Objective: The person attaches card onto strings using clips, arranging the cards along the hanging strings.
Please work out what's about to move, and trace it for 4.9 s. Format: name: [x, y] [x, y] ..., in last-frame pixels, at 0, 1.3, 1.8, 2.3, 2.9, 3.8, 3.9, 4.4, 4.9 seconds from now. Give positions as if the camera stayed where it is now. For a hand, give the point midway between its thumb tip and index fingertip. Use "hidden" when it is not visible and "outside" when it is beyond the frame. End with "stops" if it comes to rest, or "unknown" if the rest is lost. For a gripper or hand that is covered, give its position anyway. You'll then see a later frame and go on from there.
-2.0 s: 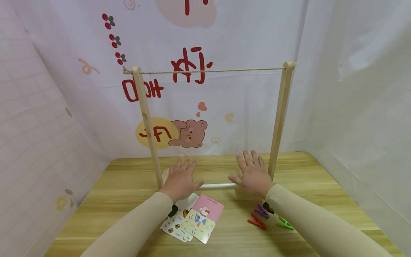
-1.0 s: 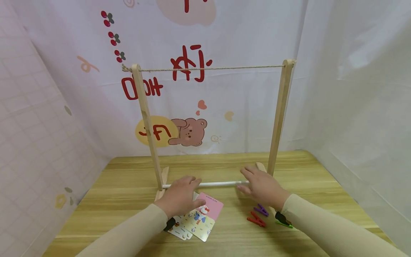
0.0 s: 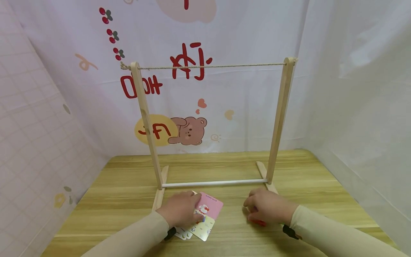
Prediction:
pink and yellow rabbit card: [205, 217] [201, 212] [200, 211] [201, 210] [200, 212] [197, 215] [197, 215] [195, 212] [193, 200]
red clothespin: [259, 222] hidden hidden [248, 206] [246, 202] [245, 199] [245, 199] [243, 195] [240, 189]
left hand: [203, 208] [199, 205] [199, 203] [201, 206] [202, 206] [201, 205] [200, 204] [200, 194] [199, 185]
right hand: [250, 217] [247, 215] [246, 214] [244, 211] [241, 204] [240, 200] [240, 200] [242, 196] [242, 192]

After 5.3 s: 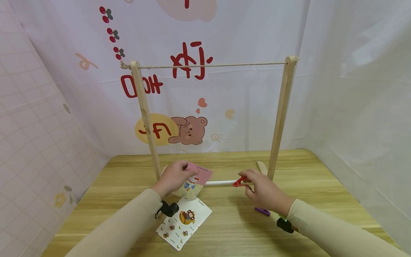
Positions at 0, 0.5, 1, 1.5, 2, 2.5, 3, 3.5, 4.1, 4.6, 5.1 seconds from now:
pink and yellow rabbit card: [192, 182] [190, 166] [190, 156] [188, 145] [186, 139] [185, 133] [183, 128] [182, 123] [180, 115] [180, 107] [177, 99]
red clothespin: [240, 182] [236, 174] [231, 160] [223, 144] [218, 134] [214, 119] [210, 109] [206, 102] [200, 88] [193, 76] [187, 65]
left hand: [196, 172] [192, 160] [189, 148] [185, 137] [183, 131] [182, 125] [179, 118] [177, 111] [174, 103] [174, 94] [171, 85]
right hand: [243, 183] [239, 175] [236, 160] [229, 145] [223, 134] [221, 119] [216, 108] [213, 100] [206, 86] [202, 73] [192, 60]

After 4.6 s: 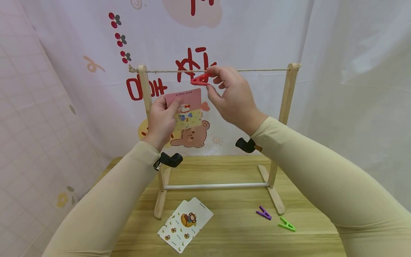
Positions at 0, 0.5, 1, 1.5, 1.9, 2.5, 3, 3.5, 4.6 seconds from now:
pink and yellow rabbit card: [185, 110] [183, 102] [183, 99] stops
red clothespin: [200, 80] [194, 69] [191, 69] [190, 72] [190, 74] [187, 78] stops
left hand: [179, 97] [177, 89] stops
right hand: [208, 77] [199, 65] [193, 64] [192, 68] [192, 71] [187, 73] [184, 76] [184, 73] [183, 70]

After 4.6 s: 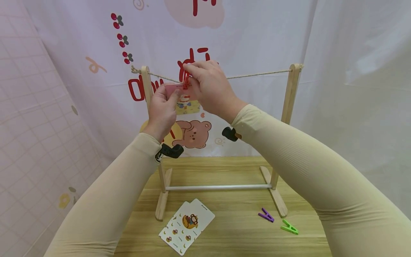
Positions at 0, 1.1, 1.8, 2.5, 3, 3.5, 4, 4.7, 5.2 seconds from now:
red clothespin: [186, 81] [184, 71] stops
left hand: [180, 87] [180, 84] [178, 86] [176, 110] [178, 136] [194, 168] [197, 197] [194, 211] [194, 214]
right hand: [185, 71] [192, 72] [222, 106] [245, 142] [252, 163] [255, 184] [260, 200] [260, 210] [261, 215]

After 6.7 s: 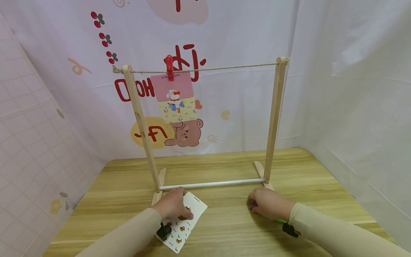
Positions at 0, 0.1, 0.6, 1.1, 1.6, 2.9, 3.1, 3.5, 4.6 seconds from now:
white monkey card: [187, 216] [187, 216] [187, 215] [186, 214] [185, 211] [188, 194] [189, 190] [192, 179] [199, 155]
purple clothespin: [254, 205] [254, 205] [253, 204] [253, 204] [252, 201] [248, 188] [247, 184] [246, 177] [239, 152]
left hand: [189, 207] [190, 206] [189, 205] [190, 204] [188, 195] [190, 177] [190, 174] [189, 166] [192, 151]
right hand: [251, 209] [251, 209] [250, 208] [250, 208] [249, 203] [248, 192] [247, 187] [247, 179] [243, 154]

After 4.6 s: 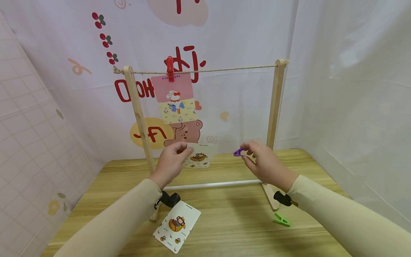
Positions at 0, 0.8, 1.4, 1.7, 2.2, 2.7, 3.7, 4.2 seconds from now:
white monkey card: [199, 156] [204, 144] [208, 136] [209, 130] [208, 115] [206, 104] [205, 92] [206, 90]
purple clothespin: [239, 153] [237, 135] [238, 123] [240, 117] [238, 106] [233, 88] [221, 69] [217, 68]
left hand: [192, 151] [197, 138] [199, 130] [200, 124] [199, 105] [197, 94] [196, 81] [196, 79]
right hand: [242, 155] [240, 137] [244, 124] [245, 118] [244, 106] [239, 87] [225, 67] [219, 65]

